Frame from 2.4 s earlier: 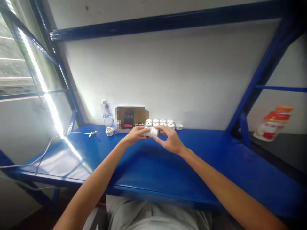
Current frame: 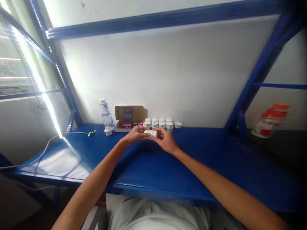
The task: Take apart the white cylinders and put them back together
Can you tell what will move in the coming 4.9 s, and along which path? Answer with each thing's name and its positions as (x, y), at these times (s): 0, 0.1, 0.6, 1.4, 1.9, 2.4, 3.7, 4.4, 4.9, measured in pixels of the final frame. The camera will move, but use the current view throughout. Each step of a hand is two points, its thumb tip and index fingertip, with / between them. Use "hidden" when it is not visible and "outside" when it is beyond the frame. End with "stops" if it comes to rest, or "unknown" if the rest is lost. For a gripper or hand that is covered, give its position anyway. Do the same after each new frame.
left hand: (151, 135)/(152, 132) (151, 133)/(151, 135) (150, 130)/(152, 137) (149, 128)/(150, 136) (151, 135)/(153, 131) (150, 127)/(150, 135) (150, 128)/(151, 135) (151, 134)/(151, 132) (149, 128)/(151, 133)

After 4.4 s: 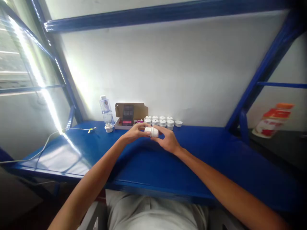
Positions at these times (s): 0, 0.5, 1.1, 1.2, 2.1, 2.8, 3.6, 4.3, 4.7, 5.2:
left hand: (151, 132)/(152, 130) (150, 126)/(151, 131) (152, 134)/(152, 128) (151, 127)/(151, 131) (150, 124)/(151, 128) (148, 126)/(148, 126) (151, 130)/(150, 126) (156, 138)/(151, 130) (156, 132)/(154, 129) (157, 132)/(154, 130)
right hand: (152, 137)/(151, 128) (154, 135)/(150, 129) (153, 137)/(152, 128) (154, 135)/(149, 130) (154, 135)/(149, 130) (156, 132)/(154, 126) (154, 133)/(156, 126) (157, 126)/(156, 133) (157, 127)/(156, 131) (156, 128)/(155, 130)

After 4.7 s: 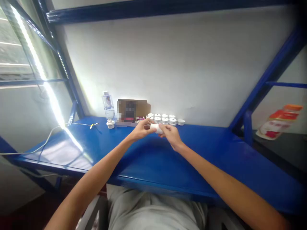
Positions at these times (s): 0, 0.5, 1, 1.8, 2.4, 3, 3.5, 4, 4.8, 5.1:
white cylinder body: (153, 128) (154, 128) (176, 132) (181, 123) stops
white cylinder cap: (159, 129) (160, 129) (177, 126) (181, 120) (180, 117) stops
white cylinder body: (111, 124) (111, 124) (111, 124) (111, 124) (111, 124) (111, 123) (112, 122) (133, 126) (150, 131) (150, 131)
white cylinder cap: (181, 122) (181, 122) hidden hidden (183, 125) (183, 126) (184, 128) (163, 132) (156, 130) (157, 132)
left hand: (158, 130)/(156, 126) (159, 130)/(155, 127) (161, 139)/(158, 138) (159, 140)/(157, 141) (159, 140)/(157, 141) (128, 117)/(125, 119) (116, 127)/(110, 124) (135, 130)/(134, 125) (150, 126)/(152, 131) (151, 135)/(152, 128)
right hand: (159, 124)/(158, 128) (158, 125)/(157, 127) (172, 126)/(174, 124) (180, 127)/(182, 119) (180, 127)/(180, 122) (180, 128)/(183, 124) (181, 131)/(181, 126) (163, 137)/(163, 130) (157, 136)/(155, 128) (155, 134)/(156, 131)

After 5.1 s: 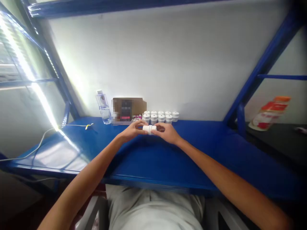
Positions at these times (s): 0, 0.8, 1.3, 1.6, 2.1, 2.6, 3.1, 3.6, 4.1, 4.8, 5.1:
white cylinder body: (146, 129) (145, 128) (146, 128) (146, 127) (148, 130) (146, 130) (164, 128) (176, 122) stops
white cylinder cap: (153, 130) (152, 128) (153, 128) (153, 128) (155, 132) (152, 128) (167, 123) (177, 117) stops
left hand: (148, 133)/(148, 126) (149, 128)/(149, 126) (148, 129)/(148, 125) (149, 131)/(148, 124) (151, 134)/(151, 126) (149, 124)/(149, 130) (156, 135)/(152, 132) (149, 133)/(147, 133) (131, 127)/(133, 128) (140, 123)/(138, 125) (141, 124)/(136, 130)
right hand: (152, 132)/(152, 128) (151, 130)/(152, 127) (151, 127)/(151, 127) (152, 126)/(152, 125) (153, 124)/(152, 128) (150, 129)/(151, 125) (163, 122)/(164, 123) (179, 121)/(180, 118) (178, 122)/(179, 117) (169, 127)/(180, 110) (170, 128)/(178, 110)

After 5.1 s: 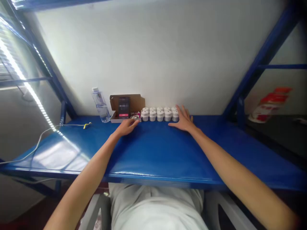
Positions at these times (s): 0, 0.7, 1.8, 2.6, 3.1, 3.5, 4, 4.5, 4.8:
white cylinder body: (175, 112) (175, 112) (175, 112) (175, 112) (175, 112) (175, 112) (175, 112) (174, 118) (173, 125)
white cylinder cap: (174, 109) (174, 109) (174, 109) (174, 109) (174, 109) (174, 109) (174, 109) (175, 114) (175, 119)
white cylinder body: (176, 118) (176, 118) (151, 129) (136, 119) (142, 125) (141, 125) (131, 123) (106, 122) (106, 121)
white cylinder cap: (176, 112) (176, 112) (156, 130) (184, 116) (182, 115) (182, 113) hidden hidden hidden
left hand: (140, 121)/(135, 127) (141, 123)/(137, 127) (152, 126)/(150, 127) (136, 117)/(137, 118) (145, 129)/(141, 124) (143, 129)/(140, 124) (133, 126)/(130, 121) (110, 125)/(105, 121) (112, 123)/(104, 120)
right hand: (169, 124)/(176, 106) (169, 124)/(173, 110) (151, 120)/(153, 131) (181, 118)/(185, 114) (181, 118)/(182, 117) (181, 119)/(180, 114) (174, 121)/(174, 109) (174, 117)/(176, 113) (171, 121)/(174, 117)

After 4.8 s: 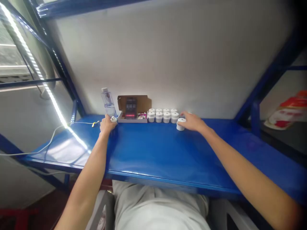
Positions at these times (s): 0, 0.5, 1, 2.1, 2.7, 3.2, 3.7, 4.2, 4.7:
white cylinder body: (181, 127) (156, 129) (155, 127) (138, 124) (120, 123) stops
white cylinder cap: (182, 121) (162, 129) (161, 129) (191, 119) (192, 119) (193, 119) (193, 119) (193, 119) hidden
white cylinder body: (175, 119) (175, 119) (175, 119) (175, 119) (175, 119) (174, 126) (160, 130) (144, 118) (145, 124)
white cylinder cap: (175, 114) (175, 114) (175, 114) (175, 114) (175, 114) (175, 121) (164, 130) (172, 118) (180, 118)
left hand: (119, 122)/(111, 119) (161, 127)/(157, 125) (158, 123)/(155, 125) (141, 126)/(138, 121) (122, 126)/(118, 120) (123, 123)/(117, 117) (162, 130)/(156, 128) (144, 115)/(143, 118) (148, 127)/(145, 121)
right hand: (178, 123)/(181, 119) (159, 122)/(160, 131) (160, 121)/(158, 126) (188, 120)/(196, 117) (180, 122)/(181, 111) (171, 123)/(174, 119) (158, 123)/(162, 133) (171, 120)/(170, 113) (178, 121)/(178, 119)

